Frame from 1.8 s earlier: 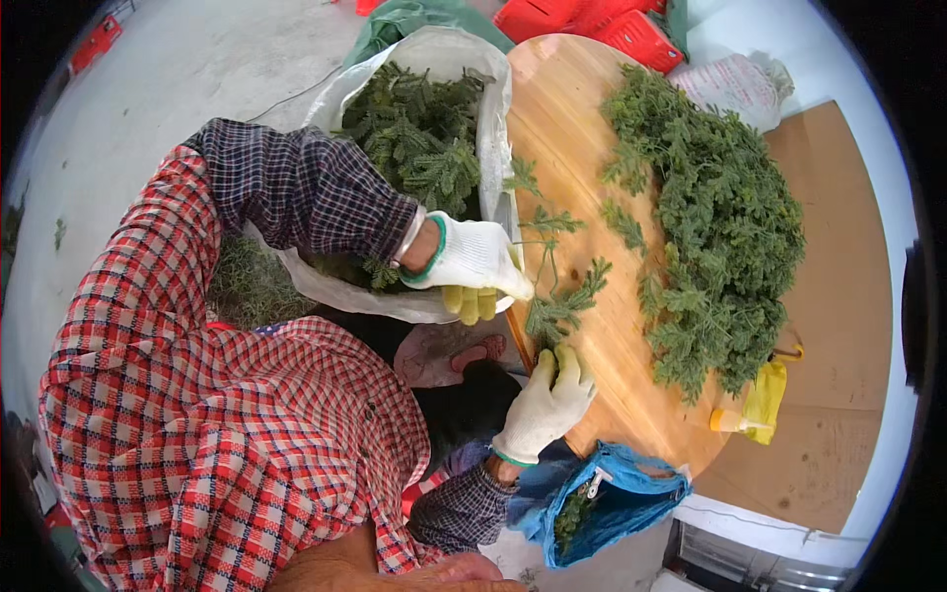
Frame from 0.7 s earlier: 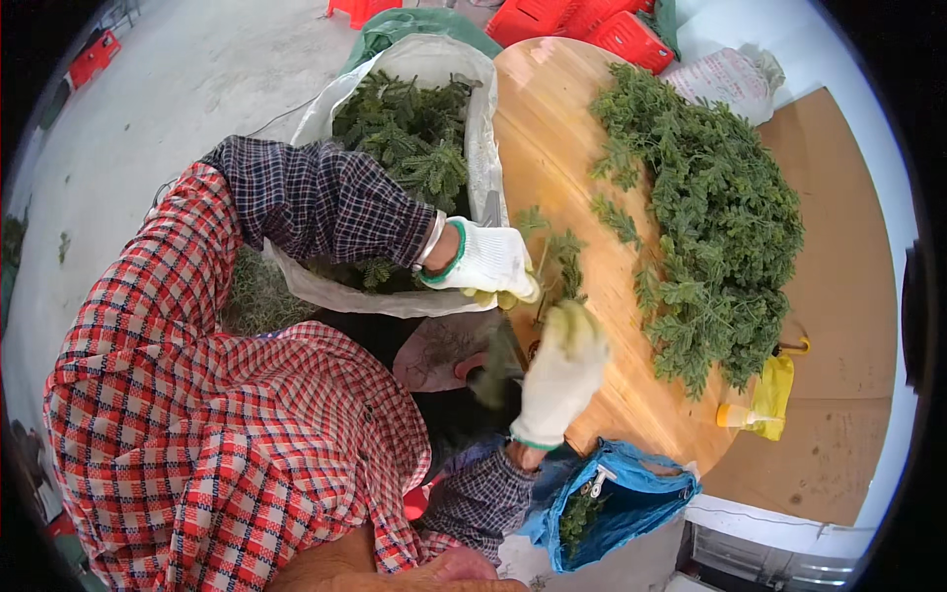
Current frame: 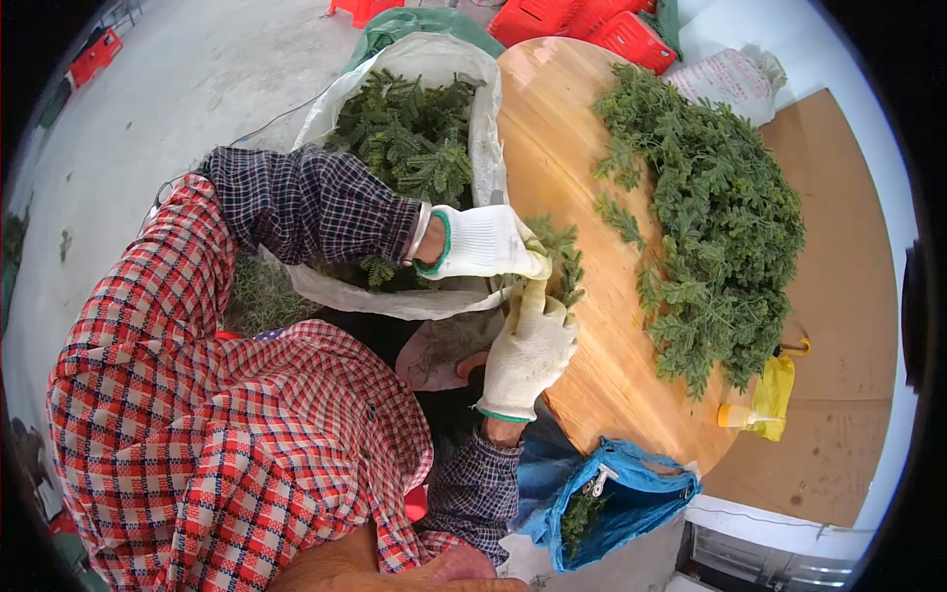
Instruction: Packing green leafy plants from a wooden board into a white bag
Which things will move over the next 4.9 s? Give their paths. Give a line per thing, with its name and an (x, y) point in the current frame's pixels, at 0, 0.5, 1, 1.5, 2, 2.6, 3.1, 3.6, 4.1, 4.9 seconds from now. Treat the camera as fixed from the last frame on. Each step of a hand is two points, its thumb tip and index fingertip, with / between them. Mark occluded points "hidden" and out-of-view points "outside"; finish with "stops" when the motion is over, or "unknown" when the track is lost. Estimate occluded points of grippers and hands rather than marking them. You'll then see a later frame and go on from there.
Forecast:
green leafy sprig: (550, 259) (555, 305) (517, 373) (510, 319) (561, 335) (497, 367) (363, 263) hidden hidden hidden
left hand: (544, 275)/(532, 271) (521, 309)/(536, 309) (514, 391)/(489, 377) (608, 300)/(574, 291) (630, 289)/(606, 298) (544, 352)/(539, 345) (317, 334)/(332, 324) (283, 334)/(283, 312) (230, 194)/(231, 191) (639, 261)/(654, 265)
right hand: (517, 304)/(541, 274) (554, 310)/(595, 255) (524, 409)/(545, 402) (621, 510)/(628, 508) (550, 343)/(583, 327) (473, 370)/(467, 359) (458, 445)/(454, 443) (368, 139)/(407, 103) (682, 274)/(707, 287) (656, 313)/(660, 314)

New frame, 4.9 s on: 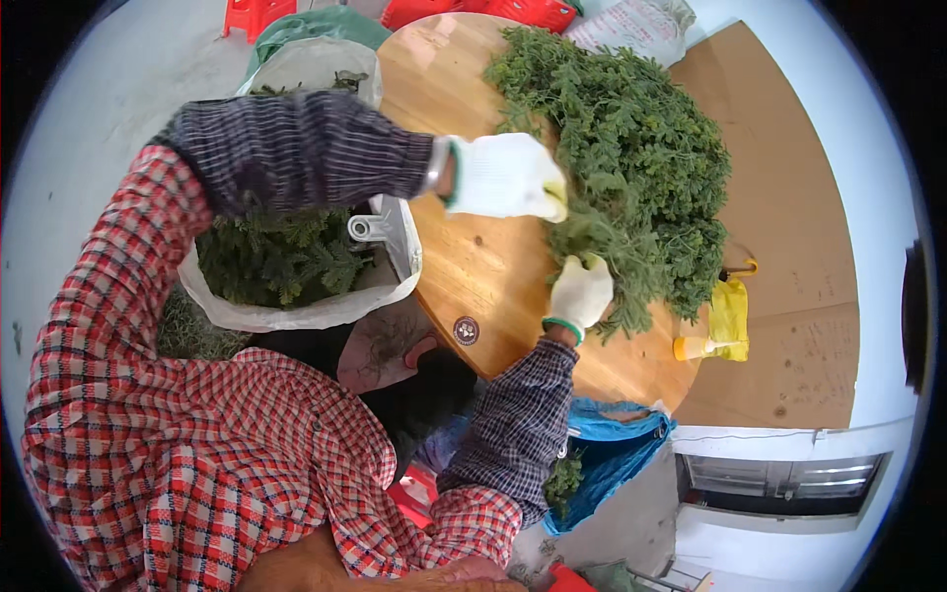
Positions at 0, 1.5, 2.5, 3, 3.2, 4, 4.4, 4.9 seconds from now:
green leafy sprig: hidden (487, 152) (449, 188) (465, 193) (463, 181) (449, 187) (438, 237) (462, 266)
clump of green leafy sprigs: (618, 263) (575, 264) (619, 274) stops
left hand: (536, 217)/(554, 218) (510, 111)/(503, 114) (477, 178)/(478, 189) (496, 157)/(484, 168) (484, 141)/(469, 159) (436, 207)/(446, 212) (420, 259)/(424, 268) (482, 217)/(444, 233)
right hand: (578, 263)/(584, 264) (629, 251)/(634, 251) (448, 208)/(496, 190) (480, 222)/(488, 209) (510, 230)/(507, 223) (482, 236)/(492, 220) (481, 228)/(490, 188) (476, 278)/(465, 262)

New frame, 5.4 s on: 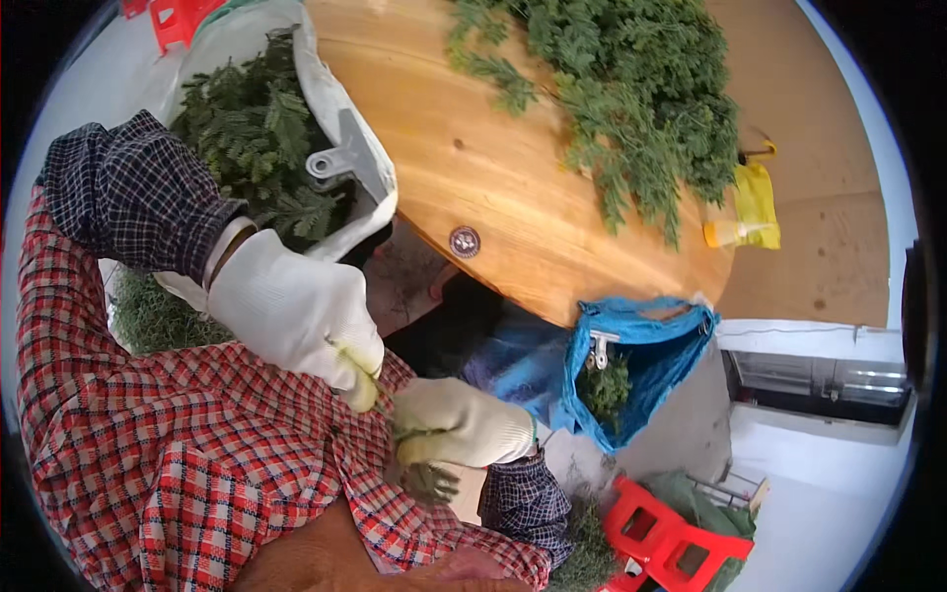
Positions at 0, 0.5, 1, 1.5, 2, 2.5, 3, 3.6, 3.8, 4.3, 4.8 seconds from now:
green leafy sprig: (402, 437) (336, 25) (330, 44) (347, 86) (353, 208) hidden hidden hidden hidden hidden hidden
green leafy sprig: hidden hidden hidden hidden hidden hidden hidden hidden hidden (492, 73) (464, 80)
left hand: (354, 387)/(361, 391) outside outside outside/(394, 13) (323, 161)/(356, 110) (133, 243)/(115, 202) (256, 337)/(270, 305) (262, 190)/(268, 172) (274, 199)/(277, 186) (255, 200)/(261, 176) (402, 90)/(388, 85)
right hand: (402, 455)/(406, 444) (388, 275)/(384, 251) (232, 162)/(305, 63) (332, 72)/(344, 69) (372, 293)/(369, 299) (615, 331)/(626, 335) (392, 212)/(424, 186) (267, 152)/(275, 147) (260, 166)/(265, 165) (504, 100)/(522, 99) (344, 114)/(355, 106)

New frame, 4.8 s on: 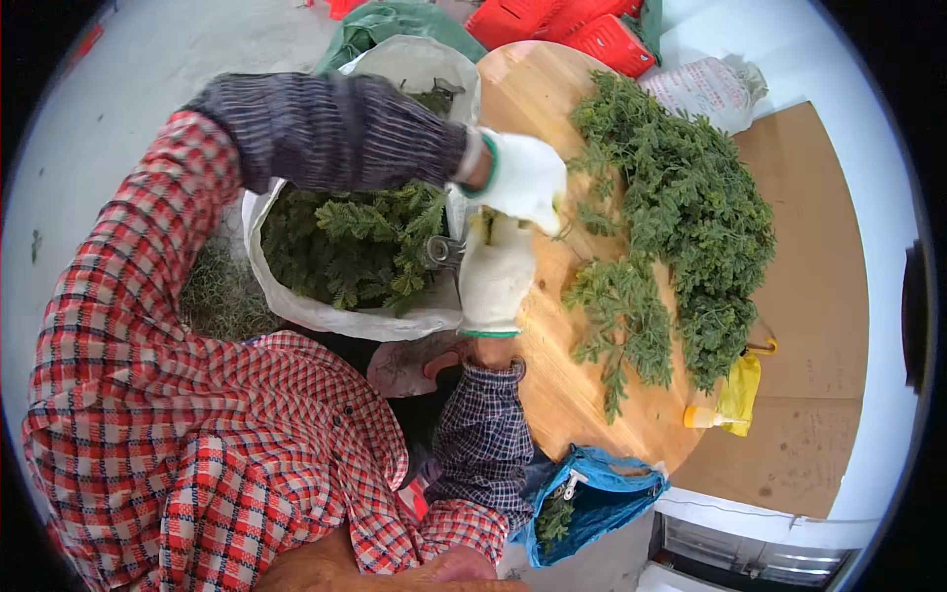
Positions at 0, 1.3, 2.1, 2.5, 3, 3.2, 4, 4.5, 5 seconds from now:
green leafy sprig: (570, 225) (525, 229) (549, 242) (549, 258) (564, 265) (560, 249) (567, 257) (564, 287) (528, 306)
left hand: (543, 230)/(530, 213) (533, 187)/(529, 178) (536, 242)/(522, 230) (562, 248)/(549, 226) (591, 237)/(600, 209) (584, 202)/(570, 190) (583, 282)/(565, 289) (502, 296)/(521, 294) (504, 318)/(478, 308)
right hand: (486, 216)/(496, 214) (564, 290)/(580, 272) (551, 261)/(535, 264) (551, 265)/(532, 259) (557, 279)/(536, 267) (566, 290)/(548, 282) (485, 366)/(466, 366) (602, 527)/(606, 533) (547, 423)/(612, 414)

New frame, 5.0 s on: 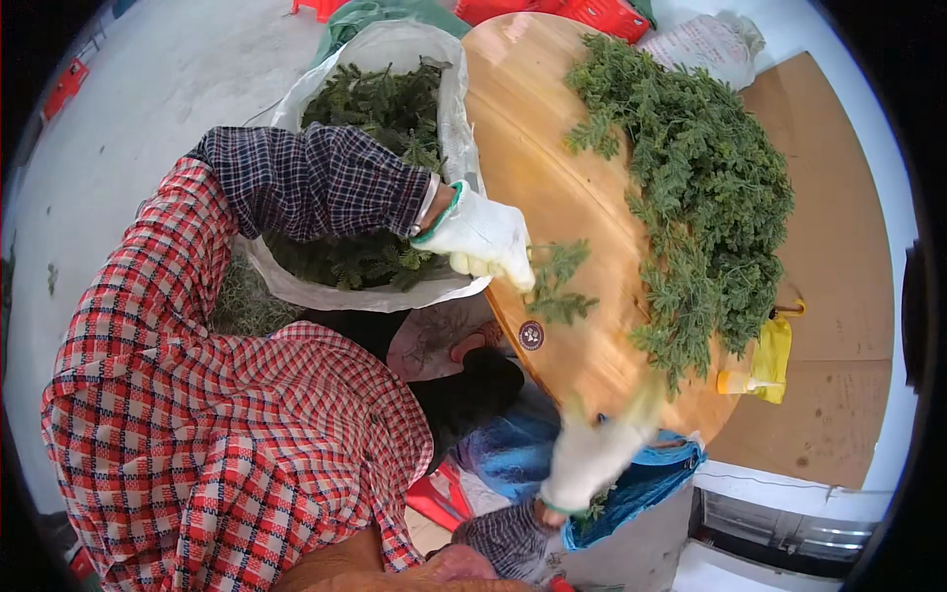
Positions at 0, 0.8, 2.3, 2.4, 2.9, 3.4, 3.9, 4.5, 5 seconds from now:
green leafy sprig: hidden hidden (587, 185) (582, 193) (556, 194) (554, 197) (559, 215) (571, 215) (568, 223)
left hand: (528, 287)/(501, 279) (339, 363)/(358, 357) (283, 105)/(289, 93) (354, 96)/(364, 84) (538, 213)/(524, 189) (532, 215)/(525, 187) (545, 216)/(546, 198) (536, 222)/(541, 212) (545, 216)/(564, 206)
right hand: (578, 396)/(644, 384) (434, 402)/(441, 398) (554, 224)/(553, 223) (536, 256)/(536, 253) (474, 303)/(481, 289) (559, 238)/(561, 232) (559, 261)/(569, 256) (589, 234)/(587, 216) (592, 249)/(600, 234)

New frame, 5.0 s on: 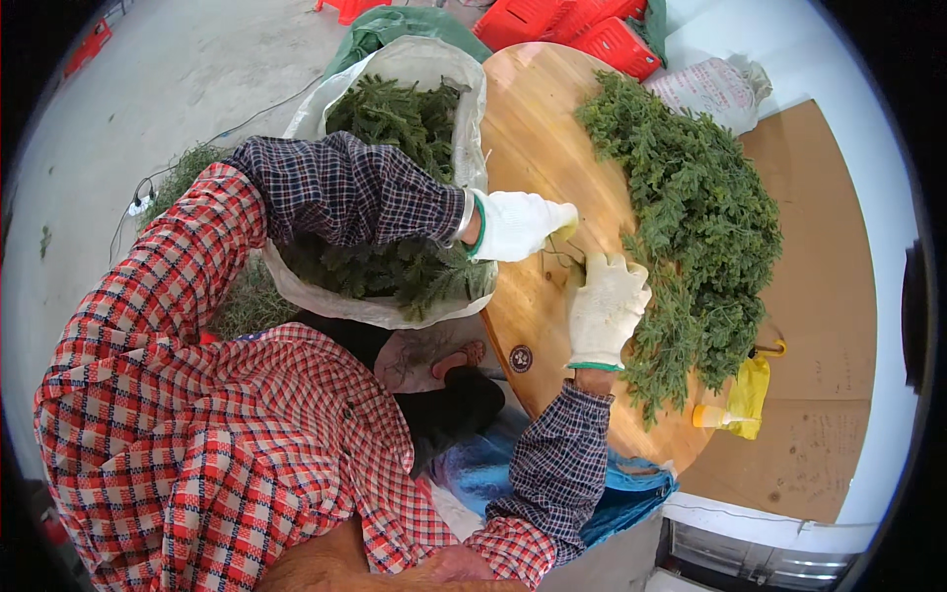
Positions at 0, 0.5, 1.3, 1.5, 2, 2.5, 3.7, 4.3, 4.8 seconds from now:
green leafy sprig: (559, 255) (539, 340) (567, 279) (557, 315) (544, 274) (402, 406) hidden hidden hidden
left hand: (537, 245)/(556, 236) (499, 317)/(506, 294) (602, 276)/(601, 276) (594, 314)/(584, 314) (641, 234)/(635, 248) (453, 365)/(465, 383) (187, 190)/(188, 188) (607, 235)/(630, 230) (625, 252)/(628, 249)
right hand: (580, 282)/(590, 268) (527, 361)/(541, 362) (590, 513)/(613, 519) (602, 391)/(637, 365) (532, 275)/(532, 258) (382, 427)/(379, 424) (642, 302)/(662, 306) (621, 328)/(623, 335) (625, 328)/(626, 336)

